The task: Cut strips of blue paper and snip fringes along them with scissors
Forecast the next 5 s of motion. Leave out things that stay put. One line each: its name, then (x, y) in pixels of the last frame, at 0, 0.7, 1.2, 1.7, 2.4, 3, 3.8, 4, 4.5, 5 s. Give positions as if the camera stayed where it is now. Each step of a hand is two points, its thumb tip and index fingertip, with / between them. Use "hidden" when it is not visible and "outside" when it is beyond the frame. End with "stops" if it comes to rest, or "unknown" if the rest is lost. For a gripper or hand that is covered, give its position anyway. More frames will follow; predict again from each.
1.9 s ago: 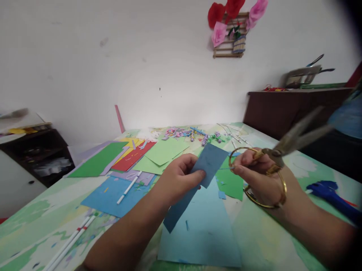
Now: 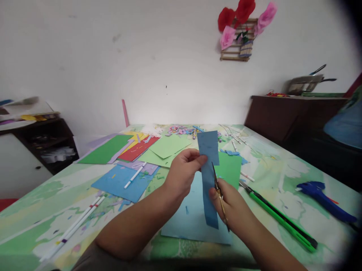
gold-handled scissors: (219, 193) (210, 182) (200, 170) (189, 159) (182, 159) (184, 158) (184, 155) stops
long blue paper strip: (209, 178) (198, 177) (190, 167) (178, 156) (174, 154) (176, 155) (175, 150) (176, 150) (176, 148) (179, 150)
left hand: (207, 155)/(202, 156) (201, 152)/(195, 154) (186, 140)/(182, 143) (173, 132)/(169, 137) (172, 132)/(167, 137) (174, 133)/(168, 137) (174, 131)/(168, 138) stops
right hand: (206, 188)/(211, 195) (196, 176)/(201, 184) (190, 169)/(193, 176) (177, 157)/(182, 162) (172, 157)/(175, 164) (172, 156)/(177, 160) (173, 154)/(180, 162) (174, 154)/(180, 162) (172, 157)/(182, 163) (175, 157)/(184, 162)

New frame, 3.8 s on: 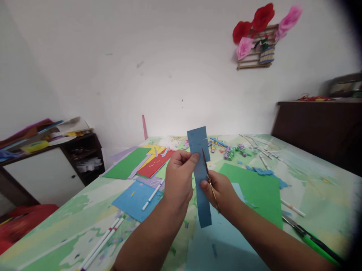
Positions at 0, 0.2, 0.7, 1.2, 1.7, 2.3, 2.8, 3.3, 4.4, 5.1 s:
gold-handled scissors: (209, 180) (209, 180) (209, 180) (211, 179) (221, 180) (224, 183) (225, 186) (240, 172) (270, 176) (270, 177)
long blue paper strip: (201, 177) (202, 177) (201, 174) (204, 177) (213, 182) (216, 177) (218, 183) (204, 207) (216, 228) (226, 222)
left hand: (198, 153)/(191, 161) (199, 152)/(192, 160) (199, 153)/(192, 162) (200, 154)/(193, 162) (214, 158)/(205, 166) (215, 163)/(206, 171) (218, 168)/(206, 175) (198, 161)/(188, 168) (223, 181)/(214, 189) (215, 172)/(211, 183)
right hand: (198, 180)/(204, 187) (198, 180)/(204, 187) (196, 183)/(206, 189) (199, 182)/(208, 187) (215, 184)/(210, 187) (217, 195)/(215, 190) (220, 201)/(217, 193) (222, 168)/(218, 180) (235, 183)/(246, 181) (234, 191)/(247, 189)

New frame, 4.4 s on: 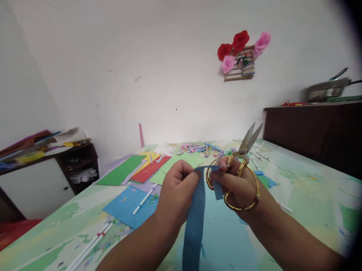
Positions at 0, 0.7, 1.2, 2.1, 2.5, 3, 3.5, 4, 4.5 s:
gold-handled scissors: (240, 163) (239, 164) (224, 163) (214, 198) (222, 221) (284, 267) outside (216, 188) (218, 192)
long blue paper strip: (196, 215) (205, 209) (212, 249) stops
small fringed blue paper piece: (217, 184) (215, 186) (208, 176) (206, 184) (216, 206) (218, 195) (215, 182) (193, 171) (196, 175)
left hand: (201, 170)/(193, 178) (195, 164)/(192, 175) (206, 167)/(211, 164) (202, 169)/(202, 179) (213, 189)/(213, 201) (214, 178)/(213, 186) (216, 179)/(220, 184) (196, 175)/(196, 193) (199, 178)/(197, 198)
right hand: (212, 172)/(222, 170) (211, 180)/(222, 177) (206, 171)/(214, 169) (195, 194)/(204, 198) (197, 218)/(206, 222) outside (310, 261)/outside (201, 202)/(220, 199) (206, 206)/(221, 204)

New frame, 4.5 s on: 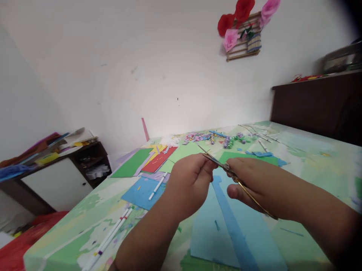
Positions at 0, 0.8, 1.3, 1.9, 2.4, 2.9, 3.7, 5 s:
gold-handled scissors: (231, 173) (231, 176) (233, 176) (233, 182) (232, 180) (232, 179) (229, 174) (229, 176)
small fringed blue paper piece: (208, 157) (214, 164) (216, 166) (217, 170) (216, 171) (216, 168) (213, 165) (216, 167)
left hand: (212, 160)/(211, 179) (210, 167)/(215, 186) (211, 171)/(216, 190) (215, 176)/(217, 199) (212, 175)/(221, 189) (210, 173)/(217, 192) (210, 170)/(215, 187) (215, 170)/(221, 185)
right hand: (219, 186)/(234, 184) (220, 194)/(231, 186) (220, 194)/(233, 187) (221, 205)/(233, 195) (218, 198)/(234, 187) (217, 198)/(235, 191) (216, 190)/(232, 184) (215, 194)/(233, 187)

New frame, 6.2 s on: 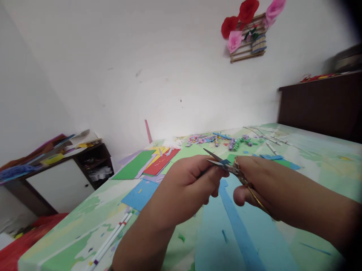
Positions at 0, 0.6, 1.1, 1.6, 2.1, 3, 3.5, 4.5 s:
gold-handled scissors: (238, 173) (237, 179) (237, 174) (240, 178) (239, 180) (243, 173) (250, 173) (266, 168)
small fringed blue paper piece: (223, 163) (222, 165) (221, 162) (221, 163) (224, 168) (223, 158) (229, 153) (238, 138)
left hand: (221, 167)/(229, 182) (220, 170)/(220, 195) (217, 166)/(226, 181) (219, 169)/(224, 189) (221, 172)/(224, 194) (221, 158)/(226, 173) (233, 156)/(243, 174) (239, 143)/(242, 158)
right hand: (226, 192)/(241, 188) (229, 200)/(246, 200) (223, 192)/(242, 188) (228, 199)/(234, 187) (224, 202)/(241, 195) (233, 187)/(241, 181) (246, 188)/(244, 188) (247, 187)/(243, 171)

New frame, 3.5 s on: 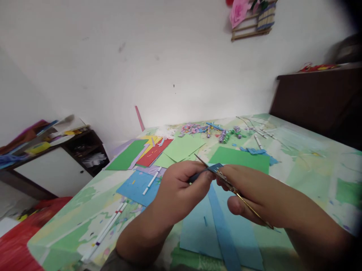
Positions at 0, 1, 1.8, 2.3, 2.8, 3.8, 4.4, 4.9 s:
gold-handled scissors: (227, 184) (239, 188) (232, 189) (240, 176) (233, 186) (225, 174) (224, 185) (223, 198)
small fringed blue paper piece: (210, 169) (215, 166) (214, 183) (220, 170) (214, 175) (179, 151) (191, 161) (204, 171)
left hand: (212, 173)/(219, 192) (216, 171)/(216, 185) (214, 182)/(213, 204) (210, 178)/(221, 189) (206, 182)/(227, 195) (175, 157)/(186, 165) (188, 168)/(201, 174) (198, 177)/(207, 196)
right hand: (219, 205)/(222, 194) (218, 211)/(221, 184) (214, 216)/(234, 198) (222, 202)/(243, 185) (213, 213)/(220, 183) (204, 190)/(219, 159) (200, 207)/(203, 169) (200, 243)/(212, 188)

